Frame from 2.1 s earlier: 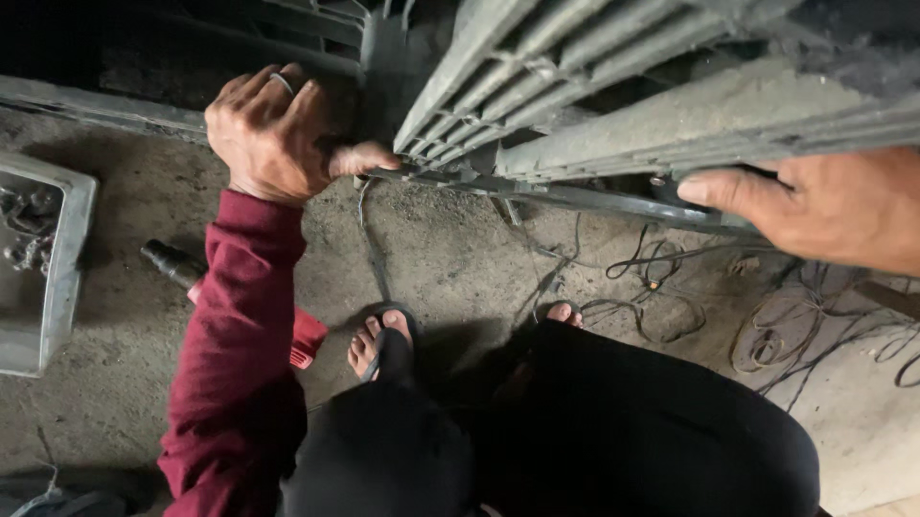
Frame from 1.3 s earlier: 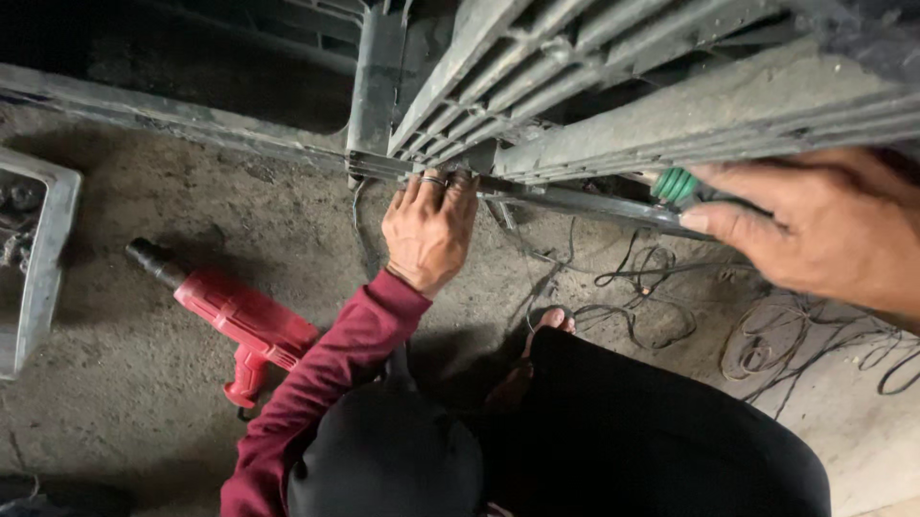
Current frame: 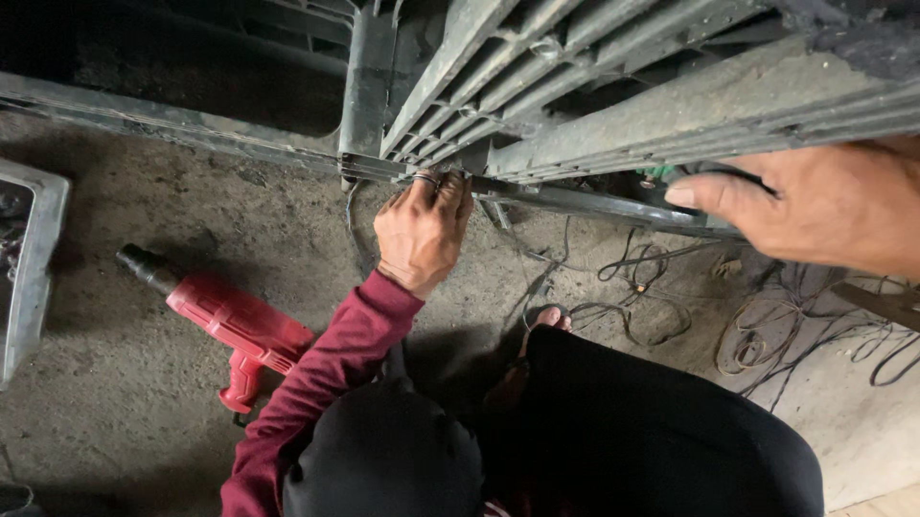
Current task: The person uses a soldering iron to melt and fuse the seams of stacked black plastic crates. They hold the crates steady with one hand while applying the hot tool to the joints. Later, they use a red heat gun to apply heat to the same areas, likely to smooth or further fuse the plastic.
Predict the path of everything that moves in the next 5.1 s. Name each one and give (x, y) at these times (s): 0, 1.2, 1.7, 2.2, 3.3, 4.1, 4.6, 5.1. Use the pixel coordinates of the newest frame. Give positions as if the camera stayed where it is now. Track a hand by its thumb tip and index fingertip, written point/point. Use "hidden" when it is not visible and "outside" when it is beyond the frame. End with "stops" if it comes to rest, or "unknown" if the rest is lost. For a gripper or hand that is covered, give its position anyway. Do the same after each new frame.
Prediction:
soldering iron with green handle: (660, 175) (673, 174) (689, 173) (675, 175) (673, 177) (688, 187) (687, 185) (675, 179)
right hand: (674, 208)/(697, 188) (686, 199)/(717, 205) (712, 203)/(731, 206) (697, 210)/(700, 182) (686, 200)/(704, 191) (704, 224)/(706, 207) (705, 212)/(732, 227) (693, 197)/(714, 211)

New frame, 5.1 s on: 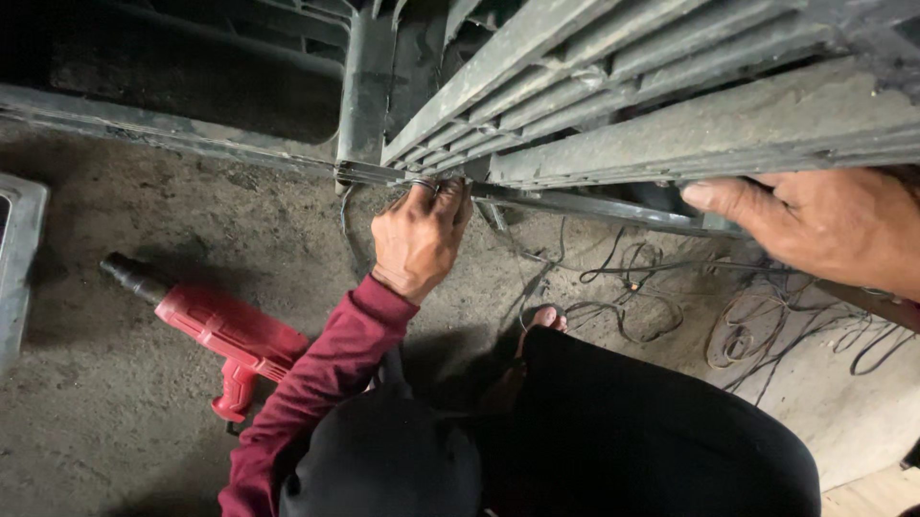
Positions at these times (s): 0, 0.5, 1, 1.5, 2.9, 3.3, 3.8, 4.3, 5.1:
soldering iron with green handle: (677, 182) (692, 184) (668, 184) (659, 194) (664, 209) (656, 207) (658, 250) (660, 226) (641, 257)
left hand: (470, 202)/(462, 180) (468, 202)/(457, 177) (448, 199)/(440, 187) (489, 248)/(484, 203) (497, 260)/(489, 218) (493, 259)/(487, 217) (488, 260)/(484, 212) (484, 260)/(480, 215) (474, 265)/(483, 205)
right hand: (695, 201)/(715, 215) (722, 212)/(732, 213) (692, 222)/(681, 160) (674, 230)/(661, 173) (670, 246)/(662, 189) (669, 248)/(651, 194) (670, 291)/(641, 238) (669, 265)/(659, 207) (651, 298)/(634, 242)

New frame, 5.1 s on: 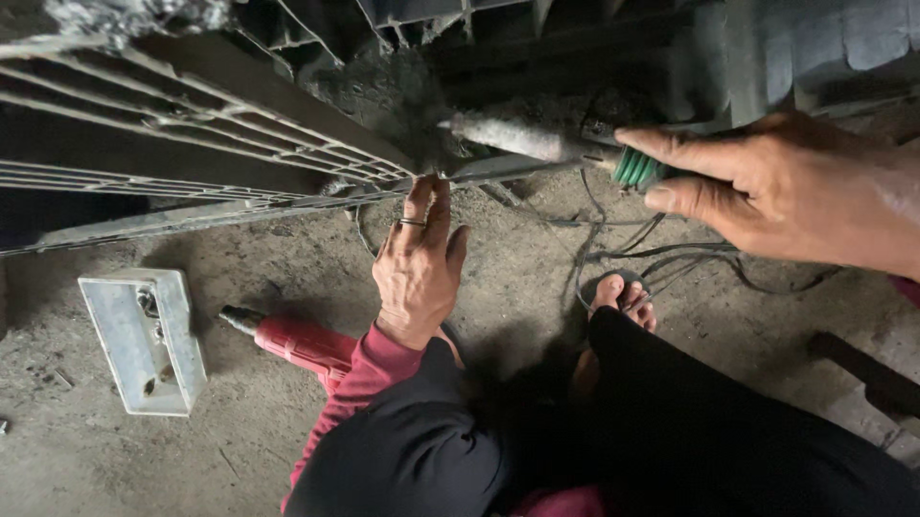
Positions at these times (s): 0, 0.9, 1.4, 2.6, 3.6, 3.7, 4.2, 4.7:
soldering iron with green handle: (635, 168) (631, 148) (640, 192) (629, 195) (628, 142) (628, 143) (629, 80) (613, 68)
right hand: (660, 212)/(627, 152) (644, 199)/(620, 124) (654, 237)/(620, 168) (630, 228)/(605, 163) (635, 192)/(611, 121) (641, 189)/(615, 121) (655, 121)/(633, 63) (640, 96)/(612, 44)

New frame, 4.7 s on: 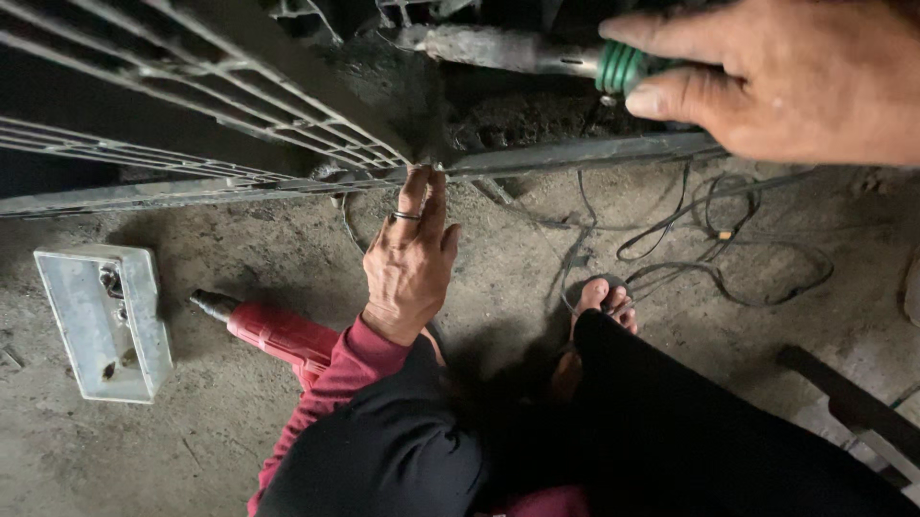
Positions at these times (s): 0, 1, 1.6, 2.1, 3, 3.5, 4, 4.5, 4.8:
soldering iron with green handle: (620, 68) (600, 71) (645, 104) (639, 198) (634, 174) (631, 158) (630, 155) (660, 192) (651, 165)
right hand: (646, 99)/(620, 42) (614, 99)/(598, 32) (675, 141)/(643, 90) (647, 247)/(615, 176) (642, 218)/(623, 149) (639, 203)/(618, 132) (644, 193)/(614, 130) (672, 242)/(645, 180) (660, 216)/(633, 141)

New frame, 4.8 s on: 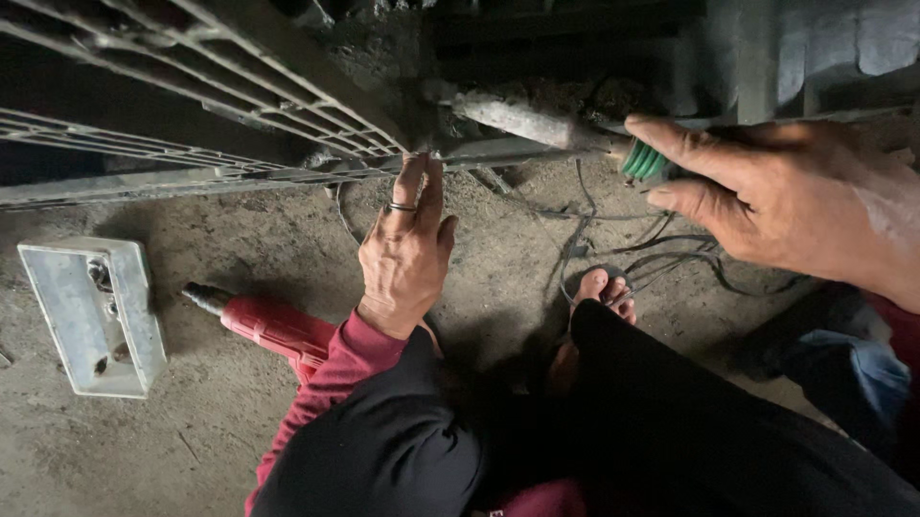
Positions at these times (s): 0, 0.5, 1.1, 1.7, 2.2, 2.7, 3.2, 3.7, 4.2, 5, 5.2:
soldering iron with green handle: (644, 159) (637, 140) (637, 147) (617, 196) (629, 210) (607, 173) (609, 168) (641, 178) (635, 122) (643, 103) (627, 127)
right hand: (653, 210)/(626, 136) (652, 190)/(625, 113) (651, 189)/(627, 129) (628, 232)/(608, 173) (638, 246)/(617, 185) (610, 214)/(602, 145) (619, 209)/(598, 147) (650, 230)/(621, 152) (647, 173)/(626, 98) (667, 142)/(648, 84) (645, 168)/(621, 113)

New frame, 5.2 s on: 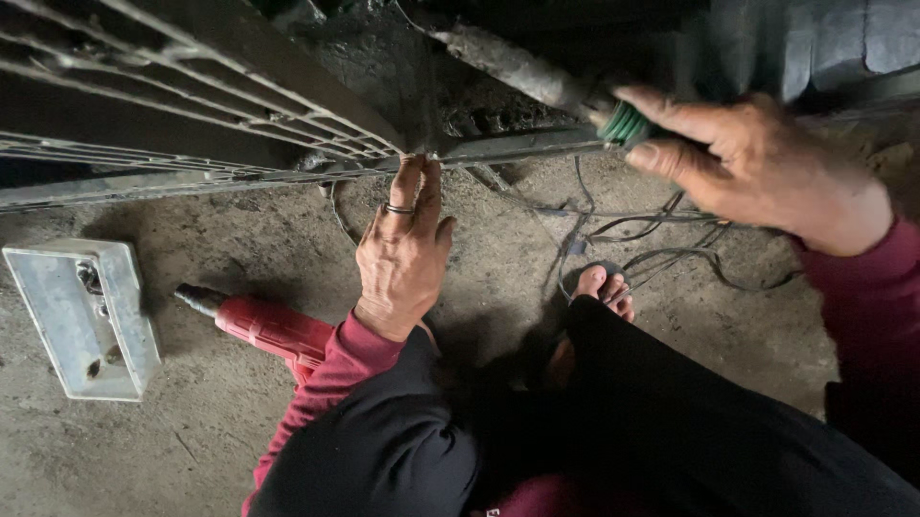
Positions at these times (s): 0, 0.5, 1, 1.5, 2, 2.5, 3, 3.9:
soldering iron with green handle: (624, 124) (646, 169) (648, 131) (664, 80) (629, 74) (603, 72) (616, 86) (618, 46)
left hand: (450, 225)/(431, 160) (449, 225)/(433, 158) (446, 224)/(435, 158) (451, 227)/(439, 161) (447, 207)/(426, 167) (378, 155)/(365, 162) stops
right hand: (641, 164)/(618, 109) (659, 213)/(628, 149) (661, 174)/(633, 116) (691, 112)/(662, 55) (655, 114)/(628, 53) (631, 112)/(611, 43) (659, 131)/(626, 67) (634, 90)/(613, 20)

